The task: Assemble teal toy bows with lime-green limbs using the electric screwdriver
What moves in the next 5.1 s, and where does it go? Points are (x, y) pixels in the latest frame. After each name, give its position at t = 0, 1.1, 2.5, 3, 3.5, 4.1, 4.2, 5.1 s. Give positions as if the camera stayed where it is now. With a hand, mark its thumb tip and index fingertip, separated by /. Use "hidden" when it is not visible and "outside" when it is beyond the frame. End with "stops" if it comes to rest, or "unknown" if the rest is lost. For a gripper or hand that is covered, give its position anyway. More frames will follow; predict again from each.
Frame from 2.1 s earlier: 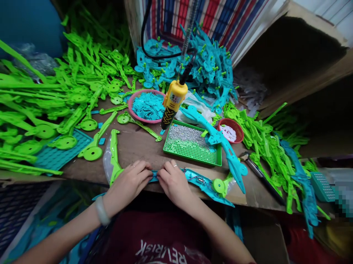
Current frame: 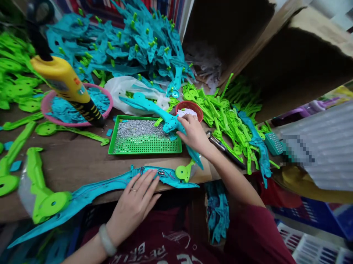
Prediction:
teal bow cover shell: (171, 125) (171, 125) (134, 175) (126, 175) (122, 183) (133, 182) (130, 182) (40, 232)
teal bow base shell with wiring: (134, 177) (135, 182) (130, 199) stops
left hand: (158, 191)/(160, 176) (162, 187)/(170, 177) (179, 181)/(177, 180) (182, 180)/(179, 181) (181, 189)/(177, 182) (174, 210)/(176, 191) (168, 223)/(174, 205) outside
right hand: (179, 133)/(177, 123) (171, 191)/(170, 185) (160, 166)/(138, 158) (149, 164)/(126, 157) (140, 177)/(126, 162) (144, 180)/(144, 168) (145, 179)/(144, 167) (155, 172)/(135, 163)

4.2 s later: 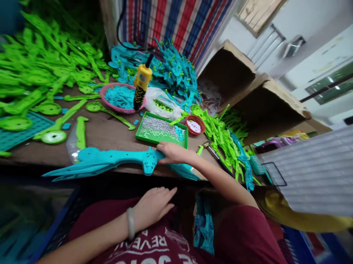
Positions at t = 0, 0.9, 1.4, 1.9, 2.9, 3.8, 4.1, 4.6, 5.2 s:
teal bow cover shell: (149, 160) (114, 146) (142, 152) (143, 156) (159, 162) (173, 161) (178, 161) (177, 161) (174, 161)
left hand: (170, 203)/(176, 190) (48, 179)/(76, 182) (46, 177)/(42, 170) (90, 192)/(83, 185) (186, 177)/(192, 157) (187, 187)/(196, 160) (193, 187)/(200, 158) (193, 190)/(200, 159) (190, 186)/(198, 161)
right hand: (159, 161)/(160, 153) (175, 151)/(164, 141) (162, 151)/(159, 145) (158, 156)/(156, 149) (200, 178)/(197, 171) (196, 183)/(190, 177) (193, 185)/(194, 181) (204, 179)/(193, 182) (203, 174)/(191, 174)

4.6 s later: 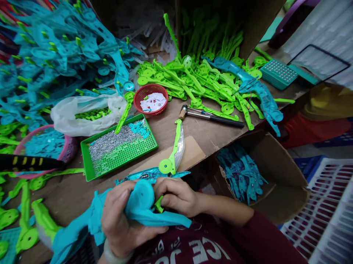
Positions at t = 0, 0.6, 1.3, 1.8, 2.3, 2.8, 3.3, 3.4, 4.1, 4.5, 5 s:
teal bow cover shell: (97, 216) (104, 210) (123, 190) (120, 203) (113, 204) (113, 204) (89, 209) (80, 213) (38, 229) (42, 233) (37, 240)
teal bow base shell with wiring: (120, 183) (120, 183) (120, 183) (120, 183) (120, 183) (120, 183) (120, 183) (120, 183) (120, 183) (91, 194) (42, 226)
yellow electric screwdriver: (22, 163) (22, 163) (22, 163) (22, 163) (22, 163) (22, 163) outside outside outside stops
lime-green limb with clear blade: (178, 145) (178, 145) (178, 145) (183, 148) (181, 146) (175, 147) (154, 146) stops
left hand: (162, 221)/(127, 189) (166, 204)/(143, 177) (166, 181)/(168, 163) (166, 189)/(173, 179) (167, 193)/(178, 190) (156, 219)/(166, 204) (55, 249)/(79, 232) (54, 247)/(77, 231) (77, 249)/(91, 232) (80, 245)/(85, 232) (60, 257)/(60, 251)
right hand: (161, 206)/(161, 204) (169, 184)/(161, 185) (195, 161)/(192, 158) (179, 166)/(173, 166) (184, 163)/(169, 162) (179, 159)/(162, 147) outside outside outside/(38, 226) (79, 249)/(45, 233) (78, 243)/(44, 233)

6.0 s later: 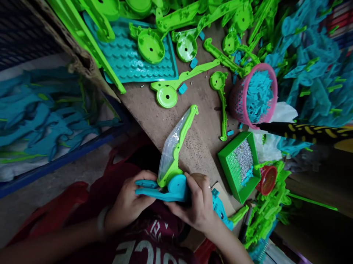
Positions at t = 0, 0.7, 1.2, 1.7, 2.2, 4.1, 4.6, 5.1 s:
teal bow cover shell: (201, 198) (218, 214) (243, 254) (235, 241) (237, 236) outside outside (251, 263)
teal bow base shell with wiring: (216, 202) (218, 209) hidden hidden hidden hidden hidden hidden
yellow electric screwdriver: (325, 136) (325, 136) (325, 127) outside (285, 198) outside outside outside
lime-green limb with clear blade: (176, 145) (176, 148) (196, 163) (193, 164) (194, 163) (203, 177) (199, 175) (212, 175)
lime-green limb with clear blade: (239, 214) (239, 214) (247, 220) (255, 227) (265, 234) (263, 259) (261, 259) hidden
left hand: (156, 187)/(157, 183) (167, 188)/(166, 189) (177, 195)/(176, 192) (172, 197)/(168, 191) (173, 194)/(168, 190) (185, 198)/(174, 207) (185, 196)/(173, 207) (173, 191)/(174, 190)
right hand: (168, 200)/(185, 172) (167, 204)/(183, 171) (324, 153)/(327, 136) outside/(343, 144) (274, 185)/(276, 178) (176, 255)/(188, 262) (169, 260)/(181, 259) outside

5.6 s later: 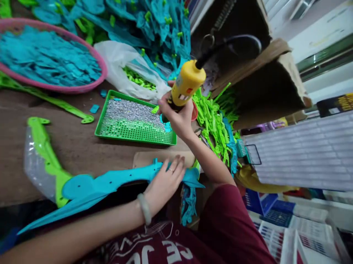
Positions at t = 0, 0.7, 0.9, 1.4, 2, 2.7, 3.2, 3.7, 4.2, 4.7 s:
teal bow cover shell: (157, 173) (141, 167) (140, 166) (136, 169) (133, 178) (130, 172) (137, 167) stops
yellow electric screwdriver: (184, 88) (186, 111) (184, 111) (184, 114) (239, 200) (221, 188) (221, 115) (191, 109) (191, 113) (183, 111)
lime-green limb with clear blade: hidden (192, 149) (190, 147) (189, 150) (188, 157) (187, 155) (189, 150) stops
small teal battery cover: hidden hidden hidden hidden hidden hidden hidden hidden (150, 150) (161, 165)
left hand: (174, 181)/(190, 172) (183, 192)/(182, 194) (186, 181)/(185, 182) (184, 178)/(181, 180) (182, 180)/(178, 178) (184, 178)/(185, 181) (162, 116)/(162, 120) (155, 112)/(152, 112) (151, 144)/(148, 148) (164, 161)/(160, 168)
right hand: (156, 99)/(167, 88) (167, 116)/(167, 117) (165, 118)/(163, 120) (166, 120)/(171, 112) (209, 197)/(221, 181) (202, 196)/(199, 176) (195, 117)/(202, 107) (172, 115)/(177, 114) (173, 115)/(177, 112) (165, 117)/(172, 115)

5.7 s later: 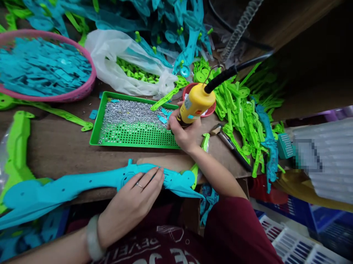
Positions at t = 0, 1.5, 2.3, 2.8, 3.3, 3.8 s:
yellow electric screwdriver: (194, 105) (180, 109) (186, 107) (230, 117) hidden hidden
left hand: (154, 191)/(165, 176) (165, 172)/(161, 177) (159, 191)/(167, 178) (157, 196)/(167, 179) (159, 198)/(166, 187) (159, 196)/(167, 185)
right hand: (169, 117)/(179, 107) (165, 120)/(175, 106) (164, 120)/(174, 110) (182, 124)/(192, 107) unknown

